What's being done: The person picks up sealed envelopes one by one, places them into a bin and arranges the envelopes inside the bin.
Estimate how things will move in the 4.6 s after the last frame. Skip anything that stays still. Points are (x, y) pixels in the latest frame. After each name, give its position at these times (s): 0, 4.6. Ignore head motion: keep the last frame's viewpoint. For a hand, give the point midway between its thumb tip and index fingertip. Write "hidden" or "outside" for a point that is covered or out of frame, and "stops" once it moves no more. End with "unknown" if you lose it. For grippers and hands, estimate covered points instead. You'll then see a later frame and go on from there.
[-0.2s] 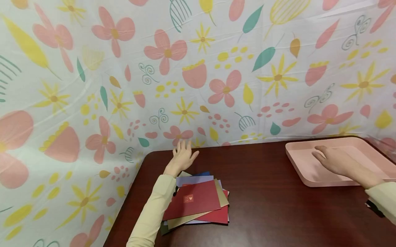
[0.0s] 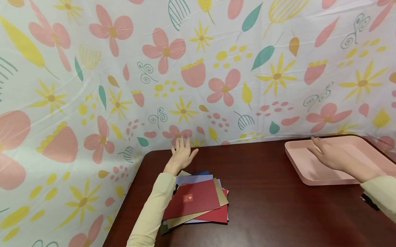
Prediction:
pink plastic tray: (340, 161) (280, 190)
dark red envelope: (192, 199) (186, 192)
left hand: (200, 143) (167, 188)
right hand: (315, 142) (328, 196)

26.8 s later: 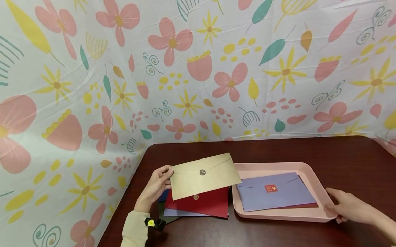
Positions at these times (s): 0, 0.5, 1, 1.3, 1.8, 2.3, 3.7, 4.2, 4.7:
gold envelope: (204, 176) (217, 180) (229, 182) (233, 182) (237, 183) (241, 184) (258, 188) (263, 188) (267, 188)
left hand: (181, 171) (193, 171) (205, 174) (209, 174) (213, 175) (217, 176) (232, 180) (235, 178) (237, 177)

